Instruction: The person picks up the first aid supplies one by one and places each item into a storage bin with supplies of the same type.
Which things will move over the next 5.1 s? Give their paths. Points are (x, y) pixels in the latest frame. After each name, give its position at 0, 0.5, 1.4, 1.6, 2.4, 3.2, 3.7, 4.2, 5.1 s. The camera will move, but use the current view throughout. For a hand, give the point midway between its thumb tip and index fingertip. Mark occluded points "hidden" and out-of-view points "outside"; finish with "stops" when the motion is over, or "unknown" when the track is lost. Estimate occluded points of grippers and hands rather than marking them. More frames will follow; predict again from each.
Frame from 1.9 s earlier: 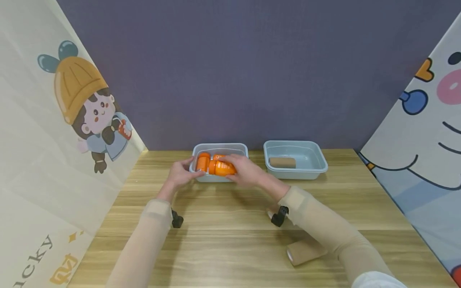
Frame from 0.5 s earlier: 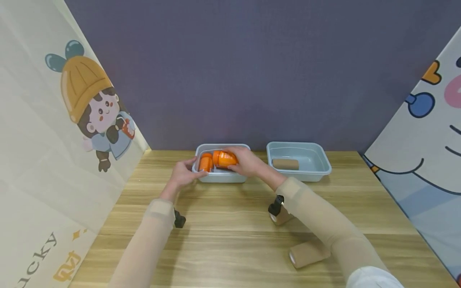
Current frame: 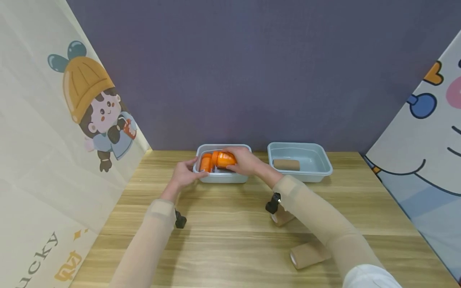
right hand: (225, 159) (224, 160) (224, 159) (224, 158) (237, 160) (248, 159) (254, 158) (259, 158) (269, 156)

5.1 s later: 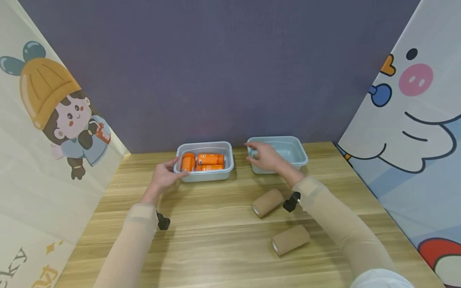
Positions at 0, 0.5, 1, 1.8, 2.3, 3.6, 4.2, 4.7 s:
right hand: (248, 151) (261, 149) (274, 147) (291, 146) (299, 146) (300, 156) stops

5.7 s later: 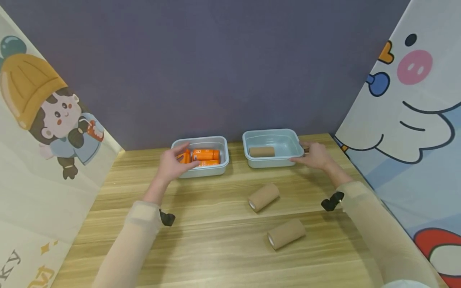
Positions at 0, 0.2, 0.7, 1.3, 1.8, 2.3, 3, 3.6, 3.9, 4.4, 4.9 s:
tan bandage roll: (264, 198) (264, 198) (264, 198) (264, 198) (264, 198) (264, 198) (264, 198) (265, 197) (265, 195) (267, 180) (264, 158)
left hand: (195, 152) (205, 153) (228, 160) (247, 168) (259, 177) (267, 185) (274, 192) (274, 196) (272, 194) (273, 178) (270, 157)

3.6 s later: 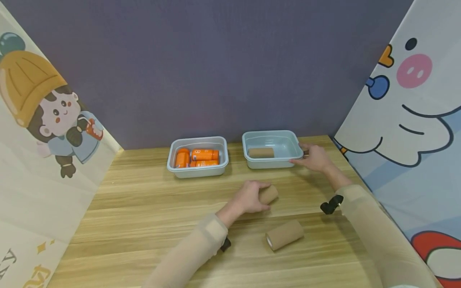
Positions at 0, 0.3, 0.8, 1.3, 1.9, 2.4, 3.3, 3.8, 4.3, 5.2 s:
tan bandage roll: (264, 198) (264, 196) (266, 181) (264, 159) (267, 144) (268, 138) (265, 136) (256, 146) stops
left hand: (273, 197) (271, 195) (272, 179) (270, 158) (271, 143) (273, 138) (272, 139) (270, 136) (286, 157) (303, 222)

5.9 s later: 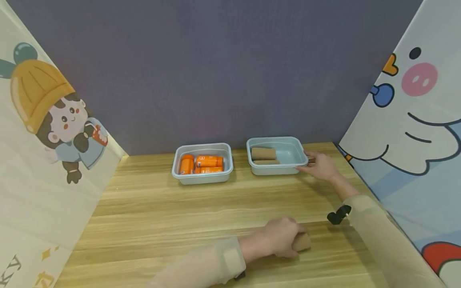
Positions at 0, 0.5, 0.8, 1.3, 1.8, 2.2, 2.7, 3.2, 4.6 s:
tan bandage roll: (294, 243) (292, 230) (290, 216) (285, 188) (285, 160) (285, 153) (288, 152) stops
left hand: (307, 246) (301, 231) (299, 217) (293, 188) (291, 160) (291, 153) (291, 150) (294, 152) (267, 145)

